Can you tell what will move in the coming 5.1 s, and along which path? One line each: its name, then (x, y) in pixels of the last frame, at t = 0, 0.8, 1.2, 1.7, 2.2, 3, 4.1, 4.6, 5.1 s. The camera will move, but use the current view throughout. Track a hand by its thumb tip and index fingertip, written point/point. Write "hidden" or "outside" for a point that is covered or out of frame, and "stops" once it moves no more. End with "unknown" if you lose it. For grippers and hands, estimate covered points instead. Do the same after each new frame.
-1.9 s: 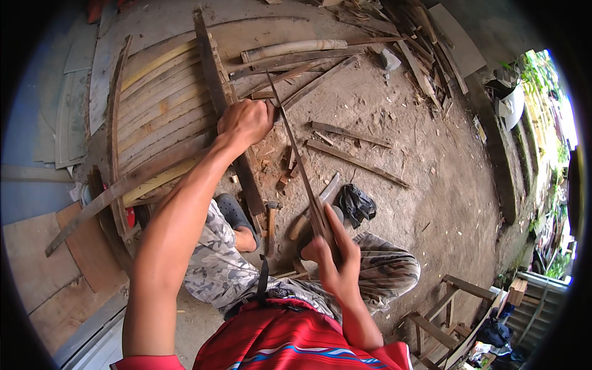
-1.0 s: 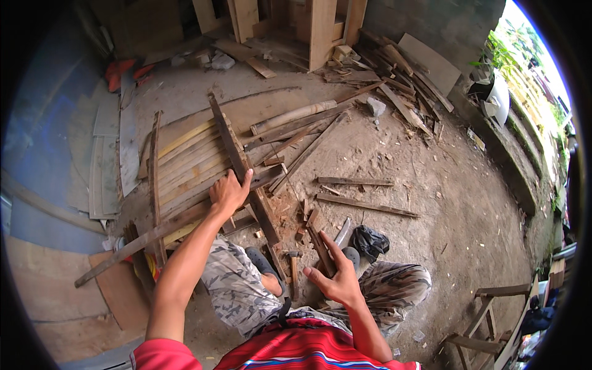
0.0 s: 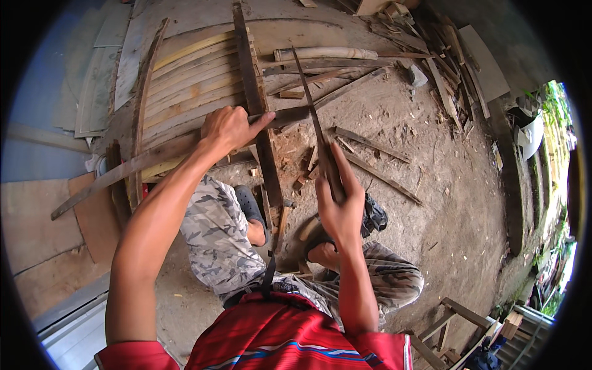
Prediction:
hand saw with wooden handle: (317, 129) (321, 145) (326, 165) (333, 195) (320, 139) (306, 102) (293, 92) (311, 110) (322, 143)
long thin wooden plank: (176, 148) (177, 147) (177, 147) (177, 149) (179, 154) (162, 142) (155, 141) (167, 145) (178, 141)
thick dark wooden beam: (257, 100) (257, 100) (257, 100) (257, 100) (257, 100) (257, 100) (241, 69) (248, 74) (248, 74)
left hand: (273, 118)/(234, 135) (271, 116)/(234, 132) (270, 119)/(233, 134) (272, 121)/(234, 138) (280, 133)/(240, 145) (271, 108)/(233, 125) (267, 97)/(233, 115) (271, 109)/(234, 128) (267, 111)/(229, 130)
right hand: (325, 188)/(338, 153) (329, 208)/(340, 171) (339, 228)/(348, 189) (348, 281)/(360, 240) (333, 198)/(342, 161) (303, 165)/(323, 125) (277, 164)/(297, 127) (316, 164)/(334, 137) (328, 196)/(342, 161)

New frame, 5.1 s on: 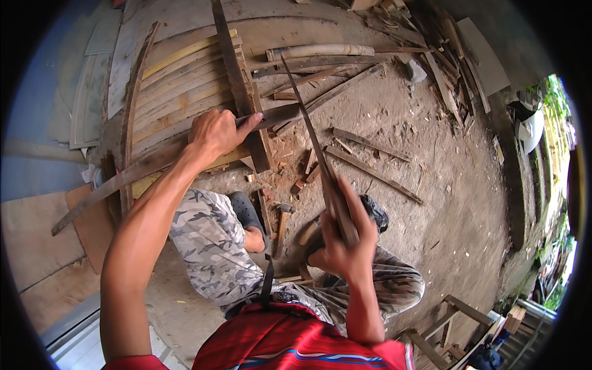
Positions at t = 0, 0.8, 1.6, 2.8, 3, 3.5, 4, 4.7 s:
hand saw with wooden handle: (319, 155) (306, 102) (313, 140) (304, 103) (319, 179) (311, 130) (305, 102) (306, 108)
right hand: (327, 212)/(341, 175) (315, 152)/(325, 118) (326, 210)/(338, 173) (314, 167)/(328, 131) (327, 257)/(342, 227) (317, 201)/(329, 165) (312, 165)/(324, 128) (313, 174)/(327, 138)

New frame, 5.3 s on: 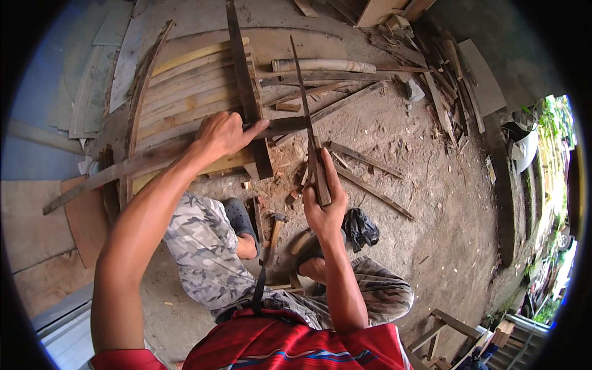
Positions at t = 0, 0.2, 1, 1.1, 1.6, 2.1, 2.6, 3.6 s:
hand saw with wooden handle: (309, 125) (315, 179) (316, 202) (315, 174) (323, 209) (315, 186) (311, 129) (314, 188)
right hand: (312, 192)/(325, 156) (317, 254)/(331, 228) (321, 277)/(334, 251) (320, 244)/(333, 211) (329, 290)/(344, 253) (319, 252)/(335, 214) (310, 180)/(325, 145) (318, 264)/(335, 233)

